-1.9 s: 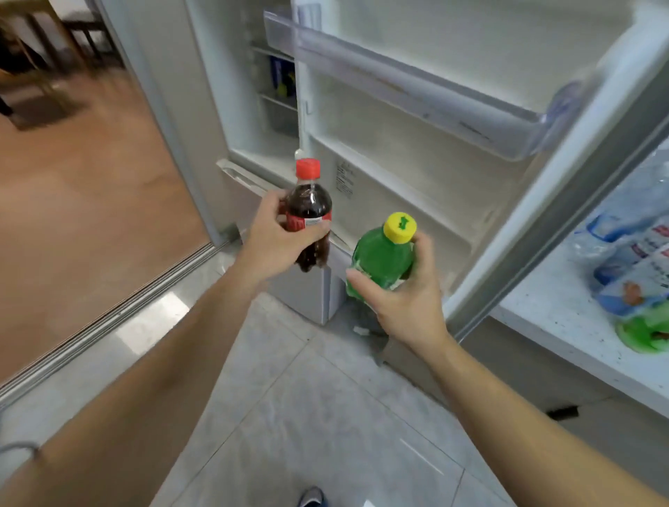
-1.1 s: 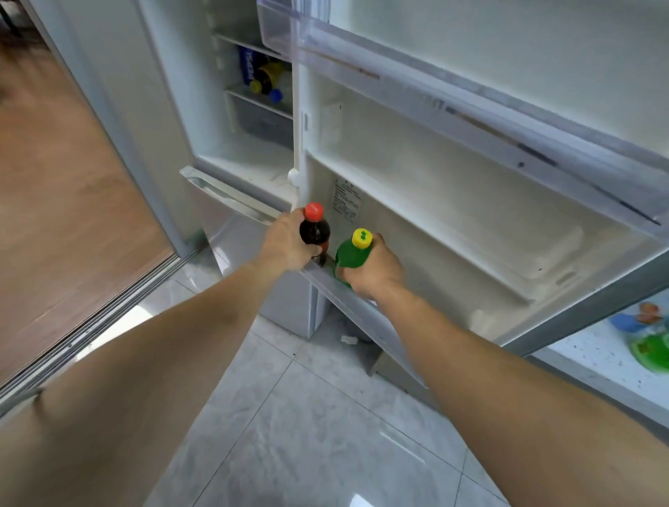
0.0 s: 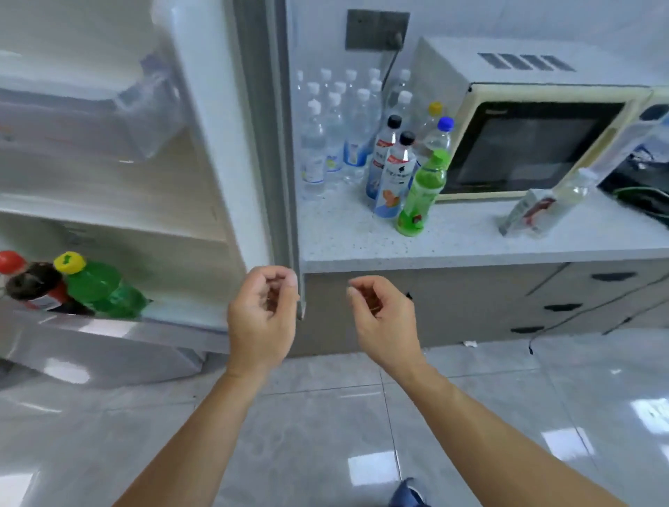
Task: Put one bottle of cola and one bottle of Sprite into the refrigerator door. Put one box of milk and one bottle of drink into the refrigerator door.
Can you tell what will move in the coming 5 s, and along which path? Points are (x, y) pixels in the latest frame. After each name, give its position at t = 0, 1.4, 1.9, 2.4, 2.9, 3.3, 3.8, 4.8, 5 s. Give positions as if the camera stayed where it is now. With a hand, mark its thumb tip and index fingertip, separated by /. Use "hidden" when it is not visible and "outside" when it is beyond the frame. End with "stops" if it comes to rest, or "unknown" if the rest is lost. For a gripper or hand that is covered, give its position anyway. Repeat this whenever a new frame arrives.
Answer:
white and brown milk carton: (526, 212) (560, 198) (539, 210) (498, 242) (374, 321) (164, 428) (58, 344) (150, 300) (151, 301)
pale drink bottle with wide white cap: (562, 201) (587, 191) (580, 197) (526, 230) (413, 281) (263, 360) (143, 307) (184, 297) (186, 298)
left hand: (290, 273)/(295, 275) (545, 213)/(519, 199) (506, 204)/(503, 220) (463, 238)/(464, 251) (361, 310)/(350, 309) (160, 396)/(177, 380) (76, 324)/(37, 304) (134, 299)/(153, 262) (128, 303)/(151, 276)
right hand: (351, 292)/(347, 289) (553, 213)/(574, 198) (553, 205)/(556, 205) (508, 226)/(484, 229) (399, 272)/(370, 287) (251, 357)/(254, 333) (140, 321)/(160, 264) (176, 307)/(197, 268) (180, 310)/(198, 269)

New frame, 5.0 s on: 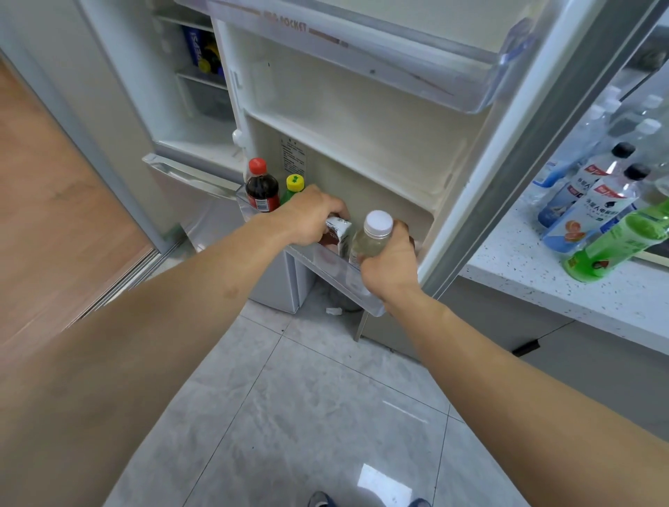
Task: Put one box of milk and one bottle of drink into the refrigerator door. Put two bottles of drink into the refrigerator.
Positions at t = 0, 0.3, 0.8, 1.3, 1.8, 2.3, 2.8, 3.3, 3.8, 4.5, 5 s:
green tea bottle with green cap: (619, 243) (619, 243) (619, 243) (619, 243) (619, 243) (626, 237) outside stops
black-capped bottle with light blue and orange label: (594, 210) (594, 210) (594, 210) (594, 210) (594, 210) (594, 210) (598, 208) (601, 207) (549, 196) (549, 203) (546, 217)
black-capped bottle with dark blue label: (581, 186) (581, 186) (581, 186) (581, 186) (581, 186) (581, 186) (581, 186) (581, 186) (581, 186) (584, 186) (587, 223)
left hand: (324, 228)/(344, 215) (309, 220)/(336, 199) (368, 239)/(372, 225) (533, 287)/(555, 283) (581, 285)/(590, 272) (587, 228)/(587, 215) (582, 224)/(577, 211) (622, 222)/(593, 194) (569, 207)/(539, 188) (568, 222)/(539, 196) (561, 239)/(540, 214)
right hand: (360, 250)/(383, 223) (365, 250)/(393, 217) (418, 292)/(420, 278) (605, 329)/(610, 326) outside (600, 247)/(634, 239) (653, 258)/outside outside (623, 202)/(644, 181) (562, 189)/(595, 182) (570, 230)/(591, 212)

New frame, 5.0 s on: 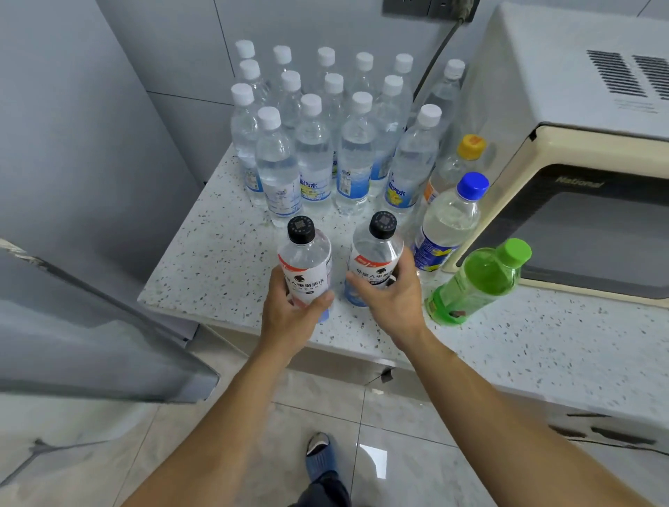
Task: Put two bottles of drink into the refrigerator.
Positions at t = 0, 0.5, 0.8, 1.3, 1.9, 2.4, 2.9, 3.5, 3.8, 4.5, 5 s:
black-capped bottle with light blue and orange label: (306, 270) (291, 420) outside outside outside outside outside outside outside outside outside
black-capped bottle with dark blue label: (373, 259) (380, 390) (360, 502) outside outside outside outside outside outside outside outside
left hand: (332, 294)/(304, 262) (313, 432)/(300, 403) outside outside unknown
right hand: (349, 275)/(379, 241) (361, 401)/(369, 365) (342, 492)/(332, 451) outside outside outside outside outside outside outside outside

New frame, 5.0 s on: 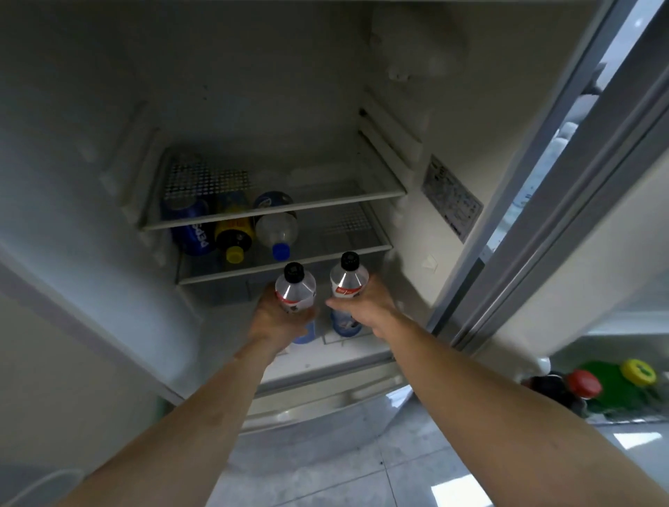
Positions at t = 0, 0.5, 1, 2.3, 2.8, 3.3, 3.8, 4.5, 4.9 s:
black-capped bottle with light blue and orange label: (297, 302) (298, 315) (296, 332) (320, 250) (315, 233) (314, 222) (308, 201) stops
black-capped bottle with dark blue label: (348, 294) (354, 305) (362, 328) (361, 243) (353, 225) (355, 214) (344, 196) (340, 194) (337, 195)
left hand: (317, 312)/(298, 289) (301, 278)/(302, 279) (273, 352)/(279, 351) (335, 269)/(318, 259) (329, 270)/(311, 232) (334, 293)/(322, 244) (324, 271)/(322, 222) (321, 276)/(324, 224) (320, 270)/(318, 223)
right hand: (324, 303)/(346, 282) (344, 257)/(352, 269) (355, 328)/(365, 307) (344, 272)/(368, 252) (351, 260)/(370, 230) (348, 271)/(359, 238) (345, 255)/(353, 214) (346, 250)/(349, 214) (352, 238)/(356, 208)

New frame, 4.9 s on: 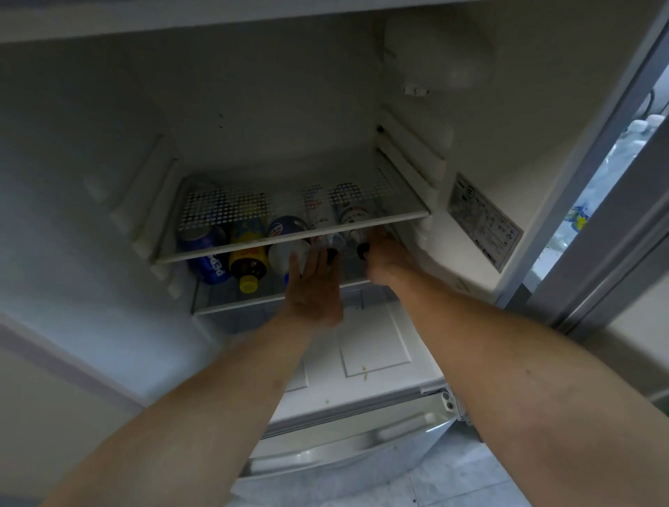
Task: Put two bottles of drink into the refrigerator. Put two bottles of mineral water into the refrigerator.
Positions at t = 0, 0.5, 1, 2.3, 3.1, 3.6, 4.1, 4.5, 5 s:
black-capped bottle with dark blue label: (354, 217) (351, 221) (354, 238) hidden hidden hidden hidden hidden hidden
left hand: (338, 298)/(335, 247) (342, 314)/(338, 276) (351, 407)/(354, 389) outside outside outside outside outside outside
right hand: (372, 262)/(376, 229) (364, 280)/(368, 252) (391, 379)/(390, 364) outside unknown

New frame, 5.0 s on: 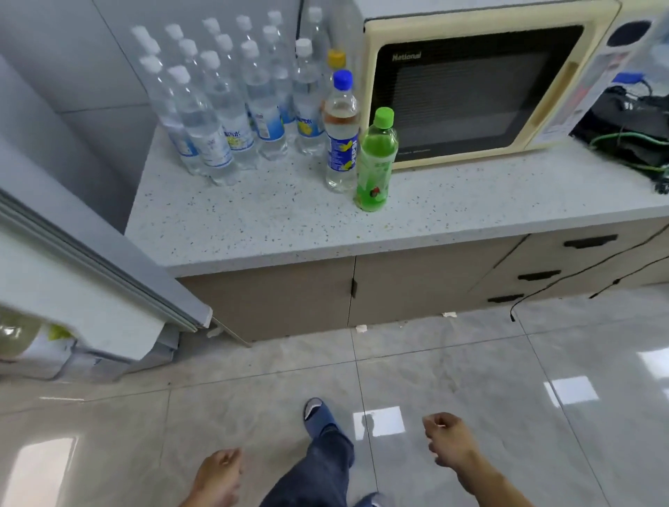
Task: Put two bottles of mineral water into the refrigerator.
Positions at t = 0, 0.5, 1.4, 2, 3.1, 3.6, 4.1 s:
clear water bottle with white cap: (203, 128) (203, 128) (206, 130) (219, 150) (225, 186) (248, 233) (242, 265)
clear water bottle with white cap and blue label: (262, 102) (262, 102) (262, 106) (276, 125) (295, 165) (295, 185) (303, 236)
left hand: (239, 451)/(241, 470) (265, 322)/(270, 328) (200, 82)/(176, 66) (217, 109)/(205, 101) (248, 173)/(224, 171) (241, 203)/(241, 209) (231, 232)/(242, 243)
right hand: (427, 424)/(426, 433) (389, 337)/(389, 344) (236, 60)/(242, 41) (263, 94)/(267, 82) (271, 170)/(292, 147) (268, 195)/(284, 172) (285, 233)/(284, 223)

